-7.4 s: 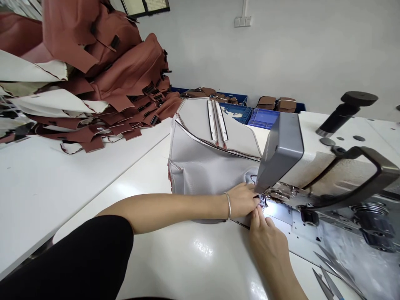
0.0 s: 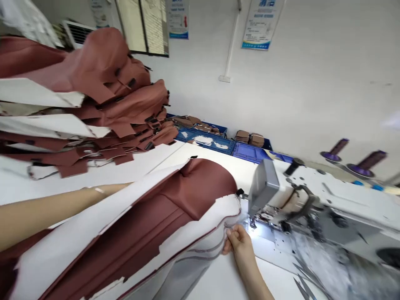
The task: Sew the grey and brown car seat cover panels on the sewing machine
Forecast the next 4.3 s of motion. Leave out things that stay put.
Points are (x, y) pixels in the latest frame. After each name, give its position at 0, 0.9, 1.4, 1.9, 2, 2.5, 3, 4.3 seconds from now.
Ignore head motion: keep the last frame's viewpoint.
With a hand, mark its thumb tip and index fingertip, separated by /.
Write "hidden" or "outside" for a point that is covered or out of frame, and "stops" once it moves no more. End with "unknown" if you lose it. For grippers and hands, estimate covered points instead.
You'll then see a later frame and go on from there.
grey and brown car seat cover: (134, 233) (151, 218) (147, 234) (143, 249) (141, 249) (156, 217) (173, 212) (125, 246)
right hand: (227, 228)/(230, 235) (229, 240)/(219, 237) unknown

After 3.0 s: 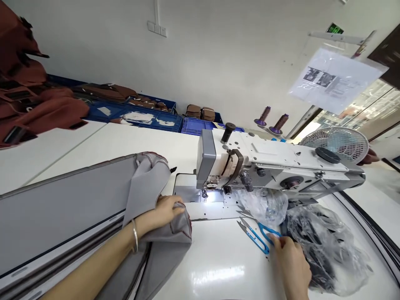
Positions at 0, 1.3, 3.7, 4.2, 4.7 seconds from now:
grey and brown car seat cover: (88, 229) outside (106, 209) (108, 210) (100, 215)
left hand: (183, 210)/(183, 209) (185, 220)/(185, 212) unknown
right hand: (278, 234)/(281, 243) (184, 212)/(188, 215) (210, 212)/(201, 205) (210, 213)/(201, 206) (213, 211)/(205, 210)

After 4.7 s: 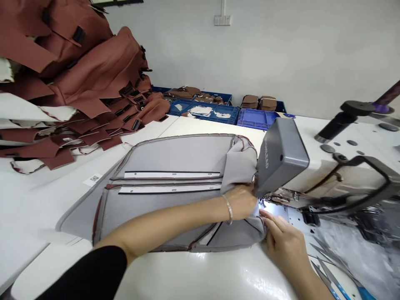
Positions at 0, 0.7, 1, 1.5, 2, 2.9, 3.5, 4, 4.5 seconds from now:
grey and brown car seat cover: (169, 190) (156, 247) (154, 260) (143, 261) (149, 254) (155, 245) (159, 238) (159, 238) (156, 242)
left hand: (259, 207)/(255, 205) outside outside (262, 246)/(253, 241) (255, 238)/(261, 232) (260, 238)/(253, 236) (260, 225)/(254, 226) (260, 224)/(253, 224) (258, 237)/(260, 229)
right hand: (272, 227)/(260, 220) (262, 231)/(256, 220) (264, 231)/(257, 221) (271, 234)/(268, 225) (269, 226)/(266, 230) (265, 226)/(259, 226) (271, 222)/(269, 225) (264, 223)/(259, 225) (265, 251)/(256, 235)

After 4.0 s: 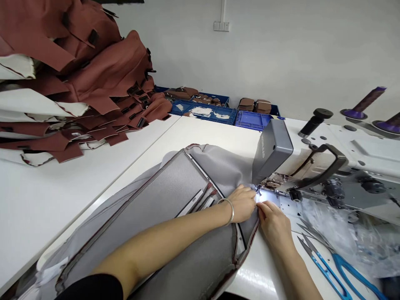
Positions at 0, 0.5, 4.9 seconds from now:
left hand: (256, 208)/(251, 208) (254, 217)/(256, 212) unknown
right hand: (259, 207)/(255, 210) (260, 228)/(253, 216) (270, 254)/(259, 238)

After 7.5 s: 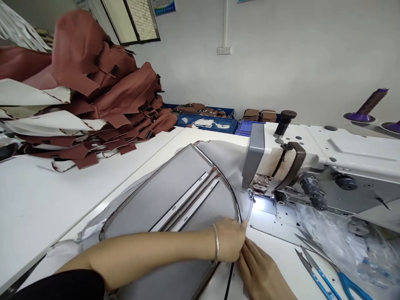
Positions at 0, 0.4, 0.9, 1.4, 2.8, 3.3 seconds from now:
grey and brown car seat cover: (175, 212) (179, 211) (185, 211) (187, 210) (194, 195) hidden
thin black plastic strip: (231, 275) (234, 266) (238, 263) (232, 267) (236, 258) hidden
left hand: (235, 251)/(245, 222) (243, 240)/(249, 217) (237, 239)/(245, 209) unknown
right hand: (244, 266)/(233, 251) (247, 246)/(235, 235) (250, 255)/(240, 242) (244, 245)/(234, 236) (249, 241)/(237, 230) unknown

